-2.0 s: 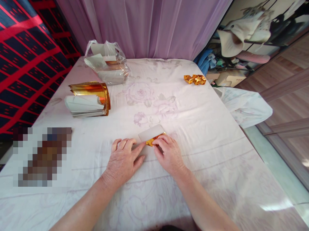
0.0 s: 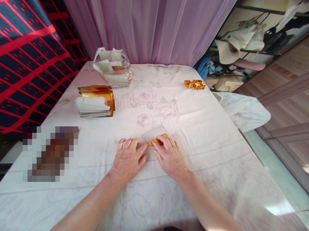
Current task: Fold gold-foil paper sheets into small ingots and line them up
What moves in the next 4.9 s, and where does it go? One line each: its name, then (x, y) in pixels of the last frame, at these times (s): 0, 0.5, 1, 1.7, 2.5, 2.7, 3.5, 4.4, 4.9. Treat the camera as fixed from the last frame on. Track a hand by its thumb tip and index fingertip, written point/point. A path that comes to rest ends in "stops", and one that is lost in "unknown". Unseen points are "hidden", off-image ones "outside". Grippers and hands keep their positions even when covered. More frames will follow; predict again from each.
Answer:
right hand: (157, 149)/(153, 141) (157, 150)/(151, 142) (157, 149)/(152, 143) (157, 149)/(151, 142) (158, 149)/(151, 142) (157, 150)/(151, 144) (157, 150)/(151, 146) (158, 149)/(153, 146) (160, 149)/(155, 147)

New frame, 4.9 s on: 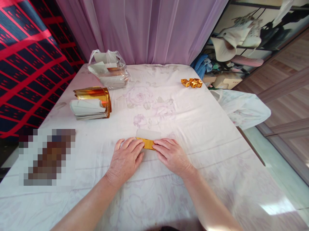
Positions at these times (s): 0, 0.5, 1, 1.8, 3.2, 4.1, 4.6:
left hand: (142, 152)/(145, 144) (142, 150)/(145, 143) (142, 150)/(146, 148) (143, 152)/(148, 148) (144, 154)/(151, 148) stops
right hand: (157, 150)/(151, 147) (155, 148)/(150, 145) (149, 154)/(147, 150) (153, 147)/(152, 148) (156, 145)/(155, 148) stops

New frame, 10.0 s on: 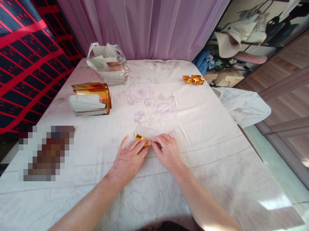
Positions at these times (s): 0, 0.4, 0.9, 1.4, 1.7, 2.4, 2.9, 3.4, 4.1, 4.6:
gold-foil paper sheet: (145, 137) (145, 137) (145, 137) (145, 137) (145, 138) (143, 142) (145, 146) (144, 145) (146, 142) (146, 143)
left hand: (144, 152)/(151, 146) (142, 153)/(149, 147) (144, 152)/(148, 148) (143, 152)/(148, 148) (142, 152)/(146, 149) (135, 143)/(139, 138) (139, 150)/(140, 144) (140, 147)/(140, 144) (138, 145)/(137, 146) (137, 143)/(136, 146)

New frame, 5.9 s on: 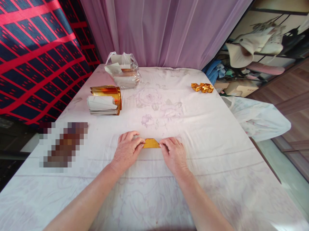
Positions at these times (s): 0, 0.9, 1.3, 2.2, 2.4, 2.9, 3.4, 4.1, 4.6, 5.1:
left hand: (141, 143)/(143, 144) (143, 145)/(145, 144) (143, 145)/(145, 144) (137, 144)/(144, 144) (141, 145)/(144, 143) (139, 145)/(144, 143) (144, 144)/(144, 144) (145, 144)/(145, 139) stops
right hand: (163, 144)/(159, 145) (159, 144)/(159, 144) (167, 145)/(163, 144) (155, 143)/(153, 144) (151, 144)/(152, 143) (156, 145)/(154, 145) (156, 145)/(155, 144) (157, 145)/(155, 141) (157, 145)/(155, 141) (162, 141)/(158, 139)

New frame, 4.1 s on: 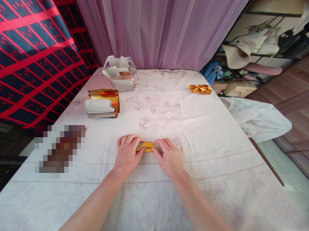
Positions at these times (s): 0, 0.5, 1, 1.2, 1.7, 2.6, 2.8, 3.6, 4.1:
gold-foil paper sheet: (148, 146) (149, 147) (150, 147) (150, 146) (151, 146) (152, 139) stops
left hand: (143, 147)/(143, 142) (143, 146)/(145, 141) (144, 149)/(144, 143) (143, 152)/(145, 145) (137, 147)/(145, 148) (154, 160)/(159, 152) (155, 161)/(157, 150) (151, 157)/(153, 147) (149, 157)/(152, 149)
right hand: (155, 148)/(154, 144) (155, 148)/(153, 144) (160, 144)/(157, 142) (165, 142)/(160, 140) (164, 143)/(160, 142) (164, 143)/(162, 142) (164, 144)/(161, 143) (164, 148)/(154, 145) (162, 151)/(154, 148)

